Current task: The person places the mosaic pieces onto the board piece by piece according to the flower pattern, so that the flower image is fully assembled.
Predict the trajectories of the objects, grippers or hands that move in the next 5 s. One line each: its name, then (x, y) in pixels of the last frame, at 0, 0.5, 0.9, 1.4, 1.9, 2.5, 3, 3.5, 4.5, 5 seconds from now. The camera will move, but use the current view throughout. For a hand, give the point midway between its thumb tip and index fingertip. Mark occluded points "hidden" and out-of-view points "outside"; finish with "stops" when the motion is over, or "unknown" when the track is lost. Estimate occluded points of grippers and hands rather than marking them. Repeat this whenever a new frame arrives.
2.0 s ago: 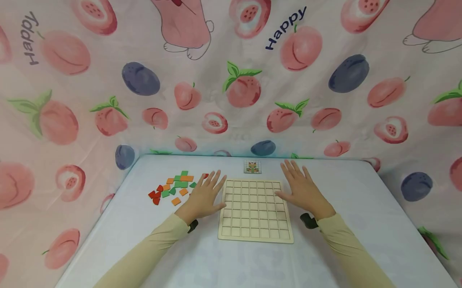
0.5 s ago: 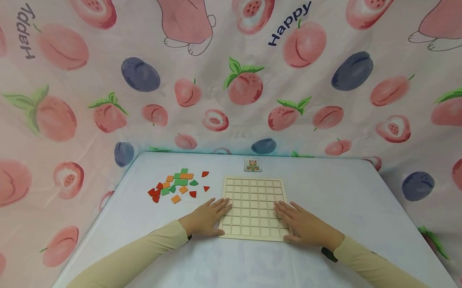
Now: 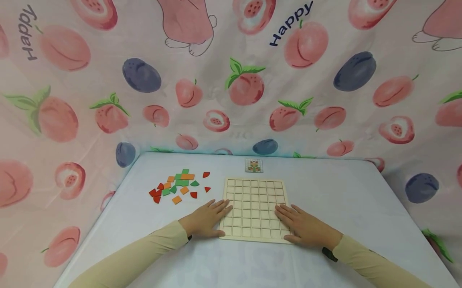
left hand: (230, 219) (230, 219) (230, 219) (222, 206) (209, 191) (208, 187) (209, 187) (209, 189) stops

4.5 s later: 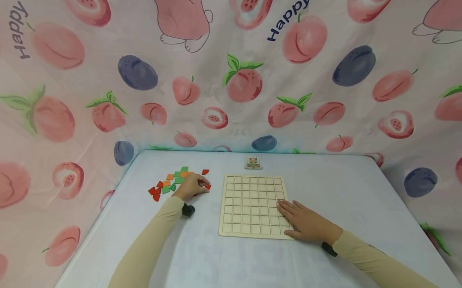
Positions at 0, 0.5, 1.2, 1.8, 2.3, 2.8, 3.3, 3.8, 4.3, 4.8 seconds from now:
small red triangle tile: (208, 186) (209, 186) (216, 181) (242, 181) (253, 184) stops
left hand: (211, 188) (211, 187) (220, 184) (245, 183) (255, 186) stops

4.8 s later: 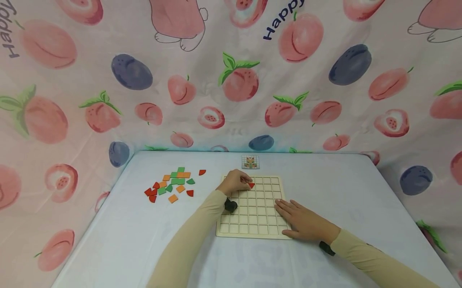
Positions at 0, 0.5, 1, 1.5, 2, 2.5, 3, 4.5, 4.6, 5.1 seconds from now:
red quarter-circle tile: (202, 172) (202, 172) (202, 172) (202, 172) (202, 172) (204, 175) (204, 175) (205, 177) (205, 177) (219, 178)
left hand: (253, 185) (238, 181) (208, 171) (204, 171) (205, 173) (203, 176) (205, 175) (206, 177) (206, 177) (220, 178)

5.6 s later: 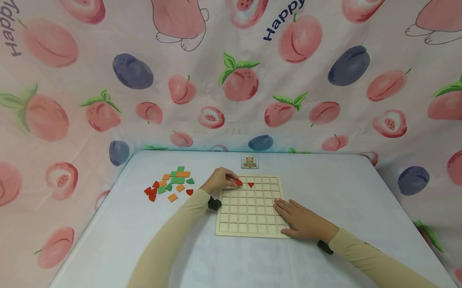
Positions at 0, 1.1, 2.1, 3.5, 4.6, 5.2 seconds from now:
left hand: (239, 183) (243, 185) (243, 186) (212, 187) (192, 191) (196, 188)

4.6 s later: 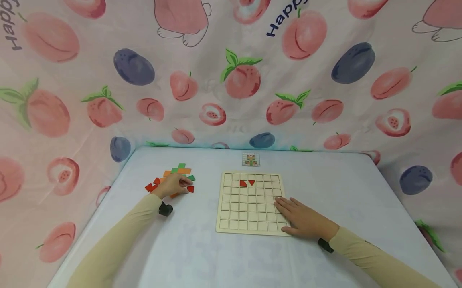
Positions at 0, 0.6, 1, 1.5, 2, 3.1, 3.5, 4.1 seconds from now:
red quarter-circle tile: (191, 189) (196, 187) (197, 188) (201, 187) stops
left hand: (192, 188) (197, 186) (201, 189) (206, 188) stops

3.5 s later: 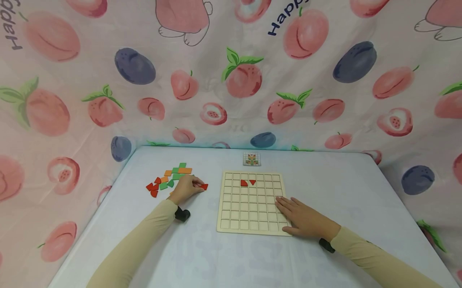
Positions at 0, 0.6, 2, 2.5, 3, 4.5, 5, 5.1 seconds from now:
red quarter-circle tile: (204, 186) (205, 186) (253, 179) (260, 181) stops
left hand: (206, 188) (207, 187) (256, 181) (263, 183) (263, 184) (253, 181) (226, 179) (218, 179)

